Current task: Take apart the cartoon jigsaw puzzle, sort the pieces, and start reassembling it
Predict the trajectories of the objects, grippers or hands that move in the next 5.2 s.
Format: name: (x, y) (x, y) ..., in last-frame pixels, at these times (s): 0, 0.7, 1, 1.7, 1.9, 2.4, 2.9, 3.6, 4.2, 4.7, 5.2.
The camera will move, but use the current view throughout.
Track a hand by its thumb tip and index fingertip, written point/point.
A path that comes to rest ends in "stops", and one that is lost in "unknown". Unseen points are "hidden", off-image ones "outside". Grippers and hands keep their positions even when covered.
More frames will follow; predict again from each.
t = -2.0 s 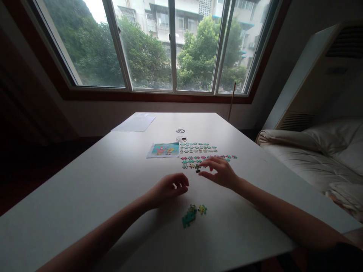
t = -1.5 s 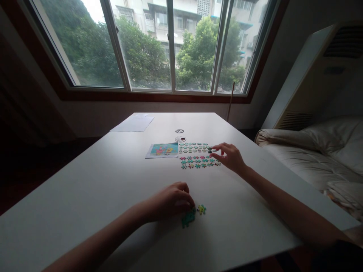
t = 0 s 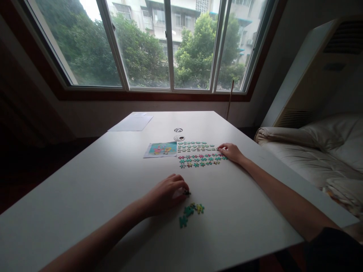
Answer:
dark green patterned puzzle piece: (188, 193) (186, 191) (185, 180) (191, 167) (204, 151) (218, 145) (223, 151) stops
teal puzzle piece: (188, 212) (188, 212) (188, 212) (188, 212) (188, 212) (188, 212) (184, 203) (185, 191) (186, 181) (187, 178) (185, 180)
left hand: (185, 197)/(190, 194) (181, 191)/(183, 190) (185, 181)/(183, 181) (185, 184)/(185, 181) (187, 195)/(187, 195) (189, 217)/(189, 207) (186, 210)/(189, 205) (188, 199)/(190, 197) (186, 181)/(184, 180) (188, 183)/(186, 180) (185, 179)/(183, 182)
right hand: (220, 149)/(218, 150) (194, 180)/(192, 180) (191, 187)/(189, 180) (200, 169)/(197, 168) (211, 154)/(208, 152) (222, 147)/(222, 147) (226, 150)/(224, 150) (222, 151)/(219, 149) (189, 186)/(189, 180) (190, 184)/(191, 176) (190, 186)/(192, 179)

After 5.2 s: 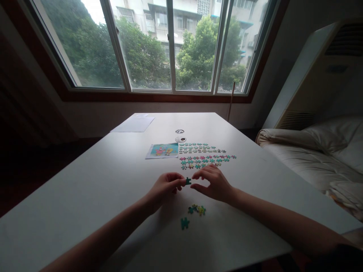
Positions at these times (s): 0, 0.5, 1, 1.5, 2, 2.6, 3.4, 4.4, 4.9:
teal puzzle piece: (188, 181) (190, 179) (205, 159) (212, 146) stops
teal puzzle piece: (185, 223) (185, 223) (185, 224) (181, 207) (177, 192) (175, 194) (181, 188) (208, 149) (214, 147)
left hand: (187, 181)/(185, 183) (188, 183)/(185, 186) (185, 223)/(180, 212) (177, 192)/(176, 193) (174, 194)/(177, 192) (172, 195)/(173, 193) (181, 192)/(178, 188) (187, 208)/(190, 204) (190, 212)/(194, 208)
right hand: (193, 188)/(194, 181) (195, 183)/(195, 178) (209, 162)/(209, 157) (211, 148)/(212, 147) (211, 145)/(213, 145) (210, 143)/(210, 143) (190, 190)/(187, 184) (212, 153)/(212, 150) (214, 150)/(216, 149)

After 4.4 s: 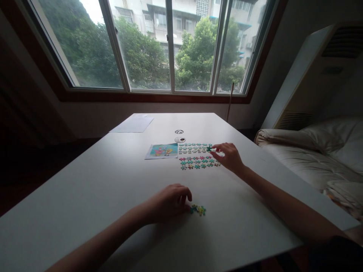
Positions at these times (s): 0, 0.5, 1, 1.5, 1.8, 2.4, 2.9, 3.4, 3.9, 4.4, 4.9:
teal puzzle piece: (209, 149) (214, 147) stops
green patterned puzzle piece: (194, 209) (195, 207) (193, 203) (190, 203) (188, 203) (193, 188) (199, 172) (213, 155) (227, 162) stops
yellow-green puzzle piece: (201, 211) (201, 211) (201, 211) (201, 211) (201, 211) (201, 211) (201, 211) (201, 211) (202, 210) (203, 209) (192, 203)
left hand: (188, 207)/(190, 203) (191, 211)/(194, 207) (187, 203)/(191, 202) (183, 205)/(185, 202) (181, 203)/(183, 202) (192, 190)/(191, 189) (186, 186)/(186, 184) (182, 189)/(185, 191) (197, 214)/(205, 205) (201, 214)/(207, 208) (188, 205)/(193, 203)
right hand: (212, 153)/(212, 150) (214, 150)/(216, 148) (216, 146)/(218, 145) (215, 145)/(215, 144) (213, 148)/(212, 146) (198, 190)/(196, 189) (208, 173)/(207, 173) (220, 157)/(220, 157) (230, 164)/(230, 164) (226, 164)/(224, 164) (204, 185)/(202, 186)

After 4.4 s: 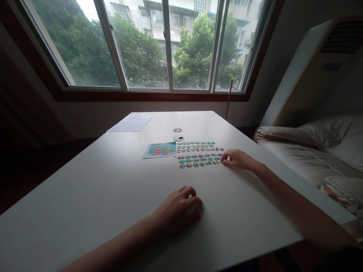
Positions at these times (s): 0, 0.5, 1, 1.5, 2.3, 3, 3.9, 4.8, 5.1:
cartoon reference picture: (160, 150) (160, 150) (160, 150) (160, 150) (160, 150) (159, 151) (156, 169) stops
yellow-green puzzle piece: (200, 209) (189, 203) (191, 188) (198, 173) (228, 158) (230, 162) stops
left hand: (198, 213)/(204, 207) (185, 204)/(189, 202) (191, 191)/(188, 190) (184, 189)/(185, 184) (161, 169)/(160, 161) (161, 168)/(157, 157) (153, 200)/(152, 181) (139, 171)/(142, 168) (137, 171)/(142, 166)
right hand: (224, 162)/(222, 162) (201, 184)/(199, 185) (196, 190)/(193, 188) (205, 174)/(203, 173) (231, 158)/(231, 159) (232, 163)/(231, 162) (190, 212)/(179, 192) (178, 214)/(170, 184) (176, 215)/(170, 185)

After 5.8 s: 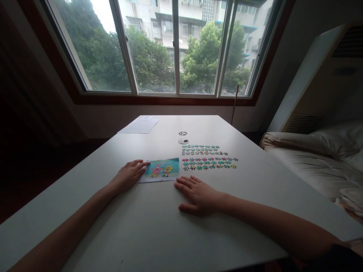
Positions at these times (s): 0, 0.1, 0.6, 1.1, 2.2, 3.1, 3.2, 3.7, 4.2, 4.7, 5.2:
light green corner puzzle piece: (213, 153) (213, 153) (213, 153) (210, 152) (188, 197) (188, 199) (188, 200) (188, 200) (191, 201) stops
light green corner puzzle piece: (217, 153) (217, 153) (217, 153) (217, 153) (217, 153) (216, 154) (215, 154) (212, 154) (218, 192) (222, 197) (221, 196)

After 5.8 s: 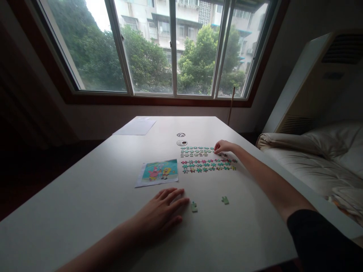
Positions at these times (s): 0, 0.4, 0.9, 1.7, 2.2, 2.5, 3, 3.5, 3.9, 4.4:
teal corner puzzle piece: (215, 152) (215, 152) (200, 155) (189, 186) (188, 185) (188, 185) (188, 185) (188, 185) (190, 186) (191, 185)
teal corner puzzle piece: (191, 148) (191, 148) (191, 148) (191, 148) (191, 148) (190, 147) (189, 145) (209, 180) (218, 181) (218, 180)
left hand: (180, 219)/(190, 200) (180, 219)/(189, 201) (179, 218)/(188, 199) (179, 215)/(188, 199) (186, 191)/(190, 189) (186, 194)/(191, 190) (184, 193)/(190, 188) (186, 194)/(190, 191) (188, 196)/(192, 193) (188, 197)/(193, 189)
right hand: (215, 154)/(215, 152) (215, 154)/(216, 152) (204, 159)/(201, 157) (190, 171)/(190, 169) (192, 147)/(192, 146) (190, 149)/(189, 147) (190, 147)/(188, 145) (208, 179)/(209, 177) (221, 177)/(217, 178) (221, 183)/(217, 179)

